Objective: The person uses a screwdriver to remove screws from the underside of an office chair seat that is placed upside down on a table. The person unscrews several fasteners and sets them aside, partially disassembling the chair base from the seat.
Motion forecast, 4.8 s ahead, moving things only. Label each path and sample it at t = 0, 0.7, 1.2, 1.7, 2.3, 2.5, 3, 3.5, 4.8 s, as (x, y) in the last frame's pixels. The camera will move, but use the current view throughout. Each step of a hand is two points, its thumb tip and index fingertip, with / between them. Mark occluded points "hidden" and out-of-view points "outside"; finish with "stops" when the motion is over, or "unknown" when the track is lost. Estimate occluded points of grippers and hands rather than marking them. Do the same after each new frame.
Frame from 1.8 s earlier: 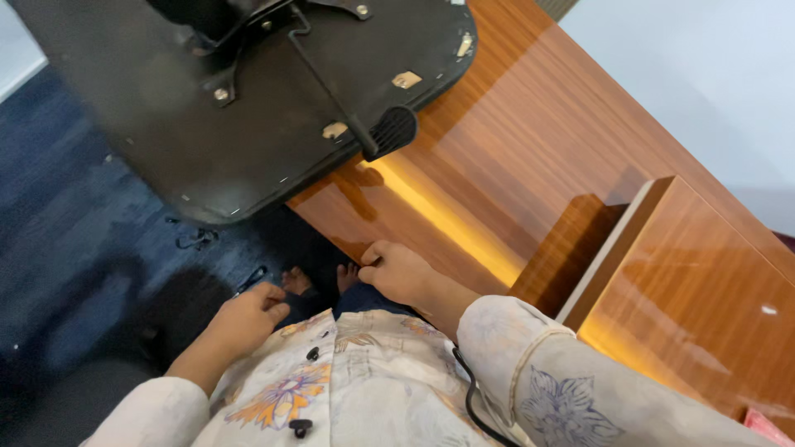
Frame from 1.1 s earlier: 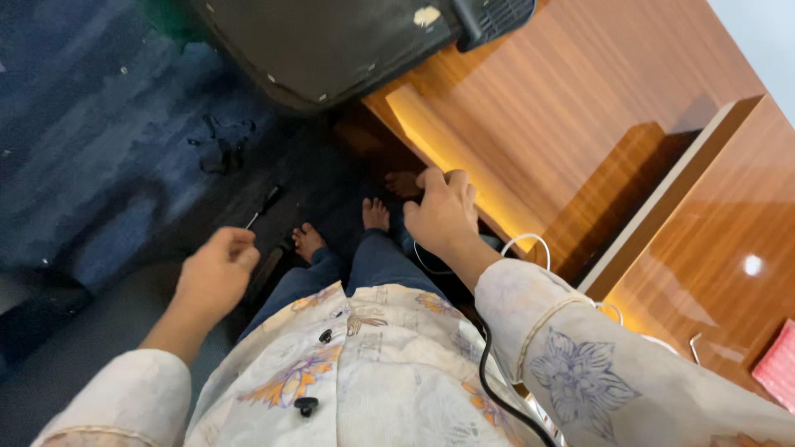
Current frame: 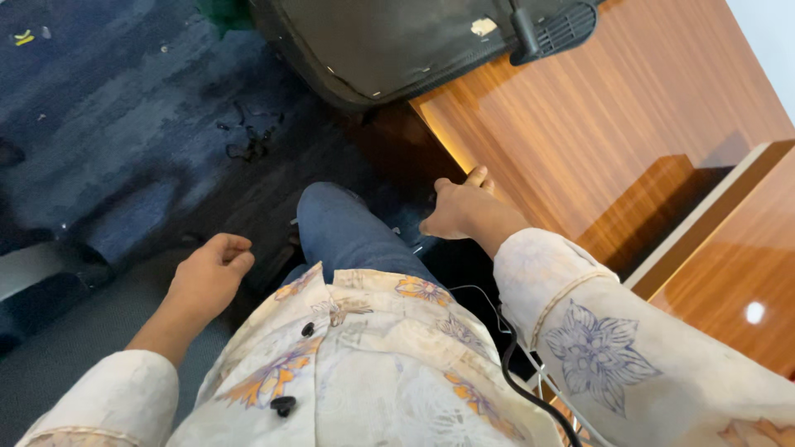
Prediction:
black-handled screwdriver: hidden hidden hidden hidden (188, 205) (171, 198) (163, 179) (210, 185) (471, 65)
left hand: (248, 259)/(244, 246) (250, 263)/(246, 251) (247, 257)/(242, 244) (177, 199)/(156, 176) (183, 215)/(166, 192) (195, 204)/(172, 184) (179, 193)/(169, 174) (197, 174)/(208, 151) (293, 162)/(271, 130)
right hand: (425, 230)/(442, 186) (433, 231)/(444, 188) (435, 240)/(448, 200) (440, 232)/(447, 204) (459, 242)/(451, 202) (446, 245)/(436, 196) (460, 248)/(463, 195) (438, 203)/(444, 179) (478, 147)/(502, 121)

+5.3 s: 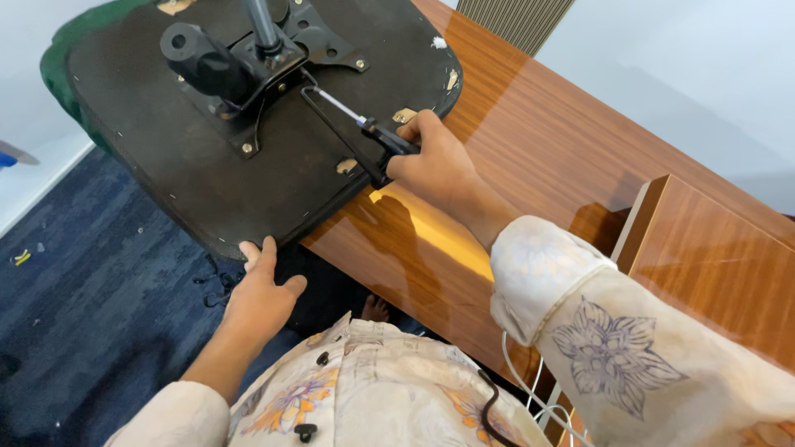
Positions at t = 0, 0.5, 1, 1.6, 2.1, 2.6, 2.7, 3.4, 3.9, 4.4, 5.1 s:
black-handled screwdriver: (370, 128) (384, 140) (391, 151) (410, 167) (411, 157) (391, 196) (400, 180) (376, 151) (364, 183) (330, 214) (326, 210)
black office chair: (258, 97) (258, 97) (297, 87) (317, 89) (309, 79) (307, 99) (300, 105) (298, 94) (328, 100) (351, 110) (305, 121)
left hand: (299, 281)/(264, 237) (296, 293)/(269, 239) (292, 296)/(272, 235) (248, 238)/(238, 222) (269, 251)/(249, 219) (293, 254)/(269, 209) (286, 246)/(258, 215) (257, 239)/(266, 239) (236, 225)/(249, 228) (223, 192)/(221, 186) (277, 202)/(279, 181)
right hand: (397, 165)/(409, 142) (405, 176)/(420, 157) (408, 188)/(425, 173) (420, 205)/(435, 189) (408, 195)/(432, 179) (404, 224)/(419, 215) (415, 212)/(427, 199) (389, 173)/(402, 152) (384, 209)/(396, 184) (349, 238)/(362, 211) (340, 224)/(363, 192)

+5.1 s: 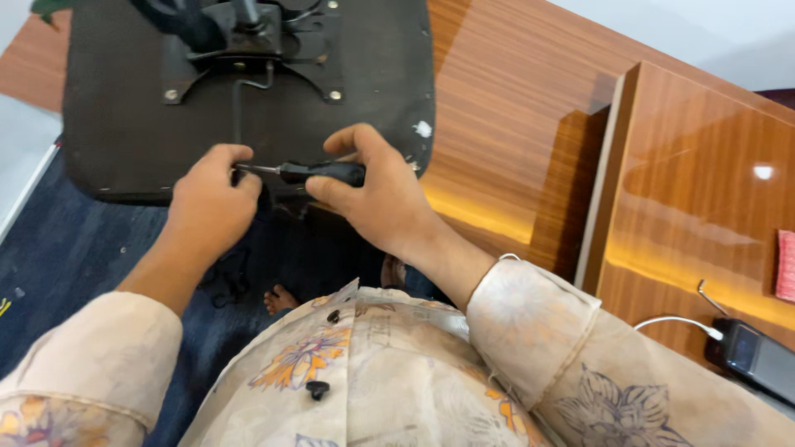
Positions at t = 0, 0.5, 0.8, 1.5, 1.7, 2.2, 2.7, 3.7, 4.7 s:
black-handled screwdriver: (296, 171) (343, 139) (321, 149) (291, 154) (264, 149) hidden hidden hidden hidden
black office chair: (248, 68) (193, 71) stops
left hand: (246, 174)/(245, 152) (245, 203)/(253, 195) (242, 216)/(247, 191) (299, 254)/(285, 190) (296, 257)/(284, 193) (291, 254)/(289, 195) (290, 252)/(286, 212) (258, 197)/(263, 189) (272, 200)/(271, 187)
right hand: (313, 184)/(334, 147) (335, 141)/(361, 111) (314, 159)/(333, 124) (291, 172)/(297, 125) (271, 172)/(266, 122) (191, 169)/(188, 114) (185, 187)/(180, 147) (193, 194)/(191, 159) (198, 216)/(169, 195)

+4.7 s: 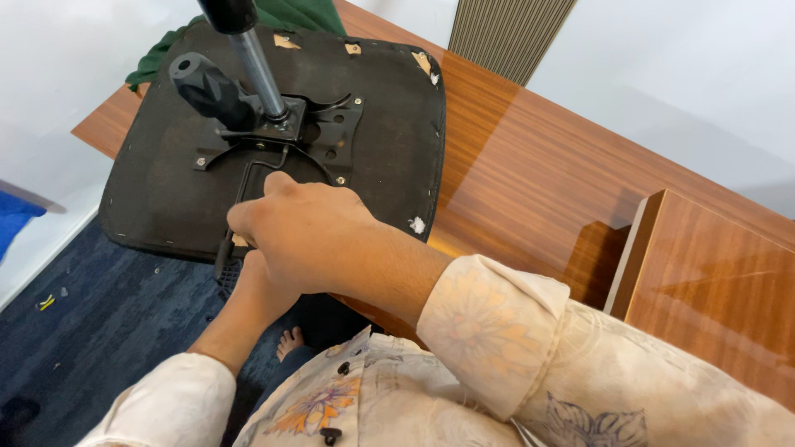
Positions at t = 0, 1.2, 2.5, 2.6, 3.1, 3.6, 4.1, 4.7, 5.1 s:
black-handled screwdriver: hidden (254, 204) (291, 202) (288, 205) (313, 208) (310, 198) (310, 183) (288, 194) (298, 189)
left hand: (313, 251)/(313, 238) (289, 231)/(280, 215) (313, 234)/(316, 228) (314, 233)/(316, 225) (316, 226)/(317, 222) (329, 223)/(322, 214) (330, 229)/(332, 204) (318, 236)/(311, 227) (309, 251)/(314, 234)
right hand: (264, 262)/(243, 241) (247, 222)/(231, 185) (265, 217)/(265, 190) (271, 214)/(262, 195) (285, 216)/(292, 200) (310, 193)/(294, 169) (311, 197)/(302, 172) (284, 215)/(280, 175) (296, 198)/(282, 170)

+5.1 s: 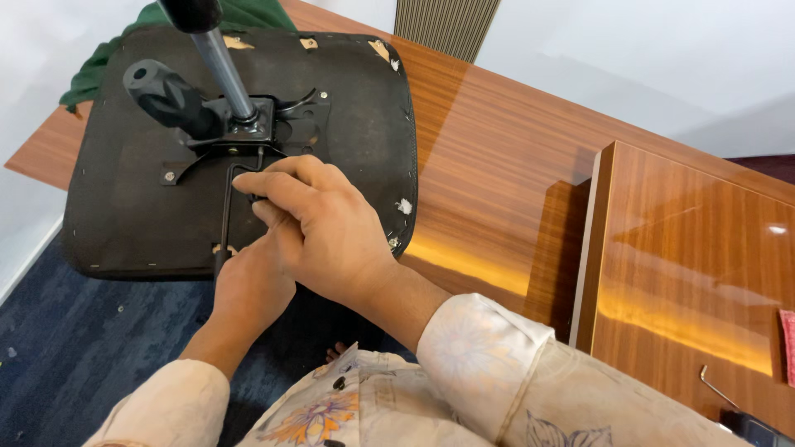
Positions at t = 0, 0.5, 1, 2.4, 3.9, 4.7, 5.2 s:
black-handled screwdriver: (260, 201) (252, 202) (248, 210) (257, 210) (224, 220) (249, 199) (235, 219)
left hand: (286, 260)/(289, 241) (304, 239)/(296, 215) (301, 244)/(294, 240) (287, 239)/(288, 233) (286, 247)/(283, 232) (283, 249)/(278, 242) (280, 250)/(271, 254)
right hand: (260, 210)/(240, 183) (269, 213)/(233, 184) (255, 221)/(231, 199) (266, 217)/(238, 196) (220, 233)/(200, 203) (249, 212)/(224, 175) (237, 224)/(212, 205)

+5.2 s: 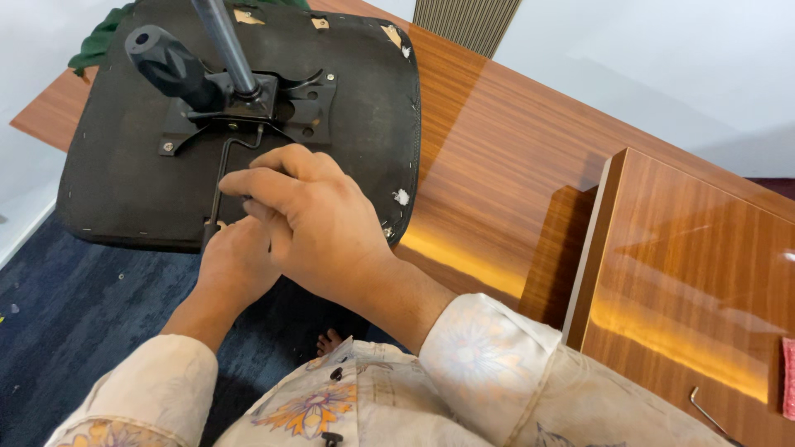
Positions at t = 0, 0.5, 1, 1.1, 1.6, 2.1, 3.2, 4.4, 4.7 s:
black-handled screwdriver: (248, 201) (269, 195) (254, 192) (252, 193) (239, 194) (263, 208) (273, 213) (271, 200) (271, 196)
left hand: (286, 238)/(276, 241) (293, 235)/(284, 231) (291, 230)/(282, 220) (290, 224)/(283, 207) (285, 205)/(276, 189) (300, 218)/(274, 199) (306, 215)/(294, 202) (305, 215)/(290, 202) (295, 203)/(280, 191)
right hand: (250, 207)/(226, 186) (266, 196)/(244, 175) (266, 207)/(220, 184) (265, 204)/(218, 181) (235, 203)/(223, 185) (260, 201)/(241, 190) (273, 194)/(240, 175) (266, 211)/(229, 189) (264, 211)/(244, 173)

